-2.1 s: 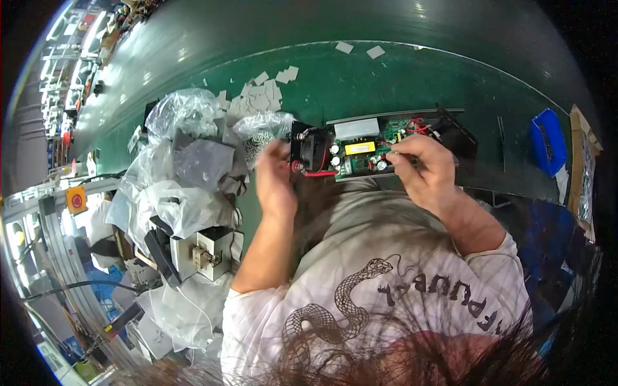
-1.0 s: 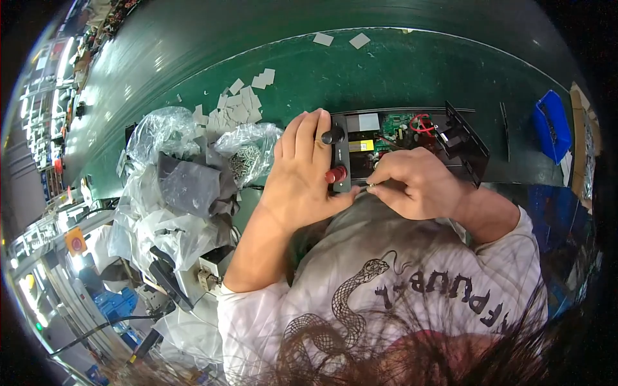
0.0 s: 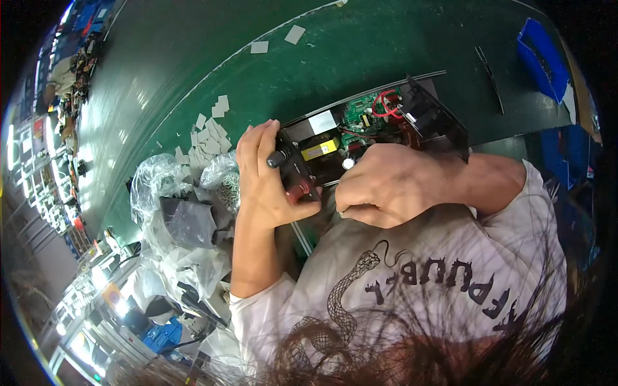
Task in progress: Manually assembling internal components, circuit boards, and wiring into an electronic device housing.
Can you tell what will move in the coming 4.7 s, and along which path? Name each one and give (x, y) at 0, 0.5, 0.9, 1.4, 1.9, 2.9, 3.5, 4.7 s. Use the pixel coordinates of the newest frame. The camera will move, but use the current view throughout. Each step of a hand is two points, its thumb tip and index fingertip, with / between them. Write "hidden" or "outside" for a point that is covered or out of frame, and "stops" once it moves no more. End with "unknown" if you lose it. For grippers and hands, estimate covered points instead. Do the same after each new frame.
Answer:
open black inverter housing with circuit board: (355, 137) (365, 135) (372, 132) (377, 138) (378, 142) (379, 139) (382, 137) (386, 133)
small silver screw: (341, 213) (348, 214) (354, 215) (390, 193) (424, 170) stops
left hand: (309, 190)/(278, 121) (322, 195)/(289, 124) (332, 189)/(296, 116) (338, 192)/(302, 128) (337, 193)/(300, 130) (346, 195)/(305, 124) (347, 189)/(309, 118) (356, 185)/(315, 115)
right hand: (353, 213)/(354, 207) (359, 214)/(362, 207) (365, 215)/(363, 210) (405, 162)/(409, 157) (422, 163)/(422, 155) (422, 159)/(424, 153) (417, 161)/(424, 158) (413, 162)/(422, 157)

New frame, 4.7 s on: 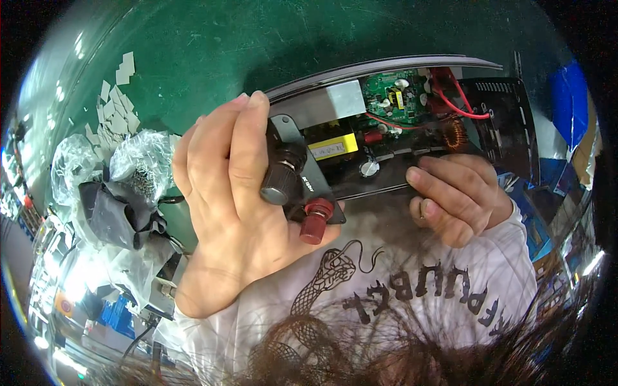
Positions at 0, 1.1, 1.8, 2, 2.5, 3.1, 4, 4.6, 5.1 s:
open black inverter housing with circuit board: (375, 135) (376, 133) (379, 132) (380, 132) (378, 135) (377, 128) (379, 128) (381, 125) (382, 117)
small silver screw: (421, 212) hidden hidden hidden (440, 208) (436, 195) (429, 205) (437, 202) (417, 226)
left hand: (314, 207)/(258, 99) (304, 208)/(226, 104) (260, 198)/(179, 131) (263, 212)/(176, 142) (281, 224)/(177, 133) (351, 245)/(278, 229) (377, 190)/(384, 183) (381, 189)/(385, 186) (368, 175)/(369, 170)
right hand: (409, 194)/(428, 200) (423, 212)/(443, 215) (428, 204)/(448, 203) (429, 197)/(450, 199) (426, 196)/(450, 202) (436, 195)/(449, 195) (438, 213)/(448, 211) (444, 207)/(452, 204) (424, 231)/(428, 226)

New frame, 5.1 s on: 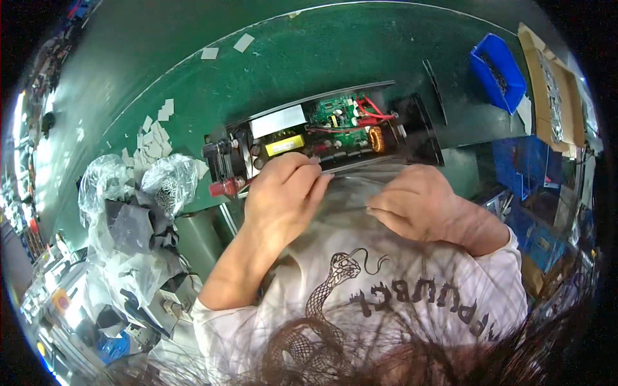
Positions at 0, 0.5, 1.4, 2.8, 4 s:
left hand: (323, 178)/(318, 171) (342, 241)/(356, 233) (327, 166)/(322, 166) (326, 167)/(322, 163) (325, 163)/(327, 153)
right hand: (377, 215)/(375, 206) (360, 244)/(366, 236) (357, 162)/(349, 152) (356, 160)/(350, 151) (361, 157)/(363, 142)

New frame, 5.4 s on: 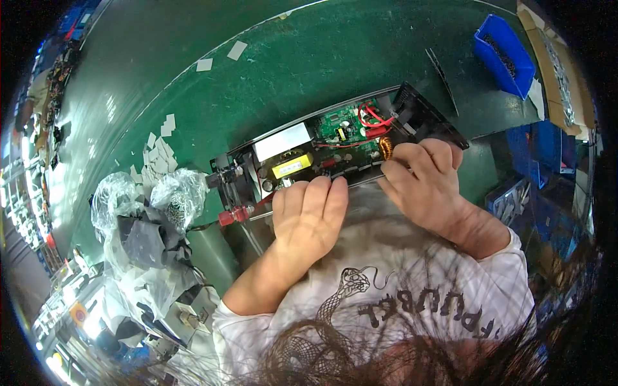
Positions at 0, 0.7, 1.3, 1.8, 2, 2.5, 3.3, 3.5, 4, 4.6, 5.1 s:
open black inverter housing with circuit board: (326, 152) (327, 140) (315, 144) stops
left hand: (334, 198)/(341, 176) (354, 179)/(352, 170) (183, 206)/(183, 206) (182, 192)/(182, 189) (179, 193)/(180, 191) (241, 231)/(238, 226) (307, 225)/(313, 219) (303, 220)/(308, 215) (306, 221)/(306, 222) (309, 216)/(307, 217) (307, 212)/(307, 209)
right hand: (389, 180)/(385, 168) (376, 160)/(379, 163) (381, 212)/(379, 207) (371, 215)/(371, 213) (372, 208)/(374, 203) (366, 209)/(357, 207) (336, 208)/(333, 202) (332, 185)/(332, 178) (320, 185)/(316, 179) (324, 182)/(322, 179) (325, 176)/(324, 175)

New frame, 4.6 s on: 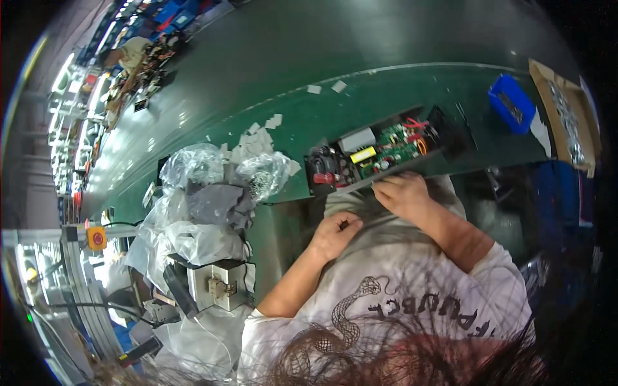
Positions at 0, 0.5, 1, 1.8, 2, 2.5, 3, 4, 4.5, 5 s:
open black inverter housing with circuit board: (382, 149) (382, 149) (382, 149) (382, 149) (382, 149) (377, 144) (390, 144) outside stops
small white rectangular pad: (314, 89) (314, 89) (314, 89) (314, 89) (314, 89) (314, 89) (314, 89) (314, 89) (310, 87) (239, 143)
left hand: (359, 224)/(357, 226) (358, 220)/(358, 220) (354, 224)/(354, 224) (352, 222)/(351, 220) (351, 223)/(351, 222) (359, 224)/(358, 223) (367, 227)/(364, 224) (365, 223)/(361, 213) stops
right hand: (378, 192)/(377, 189) (379, 188)/(379, 185) (374, 190)/(374, 185) (370, 187)/(370, 181) (368, 187)/(369, 182) (372, 183)/(372, 179) (379, 178)/(379, 175) (364, 20)/(361, 11) (330, 114)/(323, 88) (270, 156)/(253, 149)

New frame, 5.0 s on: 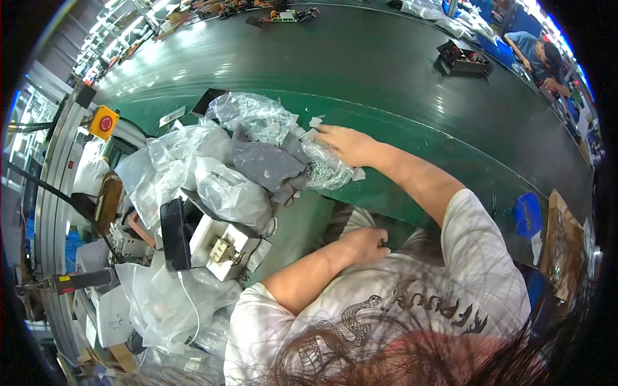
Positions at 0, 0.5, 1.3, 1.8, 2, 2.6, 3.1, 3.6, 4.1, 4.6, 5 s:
open black inverter housing with circuit board: hidden hidden (434, 67) (434, 67) (434, 67) (431, 63) (419, 64) (422, 77) (447, 185) (427, 199) (430, 198)
left hand: (387, 253)/(382, 242) (389, 254)/(386, 244) (258, 159)/(254, 155) (270, 156)/(250, 140) (318, 136)/(303, 106) (402, 67)/(397, 77) (377, 52)/(382, 48) (393, 89)/(381, 80) (411, 210)/(404, 200) (335, 186)/(335, 179) (391, 225)/(371, 180)
right hand: (332, 151)/(319, 135) (446, 207)/(453, 183) (497, 212)/(503, 200) (516, 207)/(516, 206) (521, 207)/(523, 207) (522, 210)/(523, 217) (480, 234)/(484, 238) (457, 226)/(461, 229) (454, 241)/(460, 243) (463, 242)/(466, 239) (458, 239)/(465, 237)

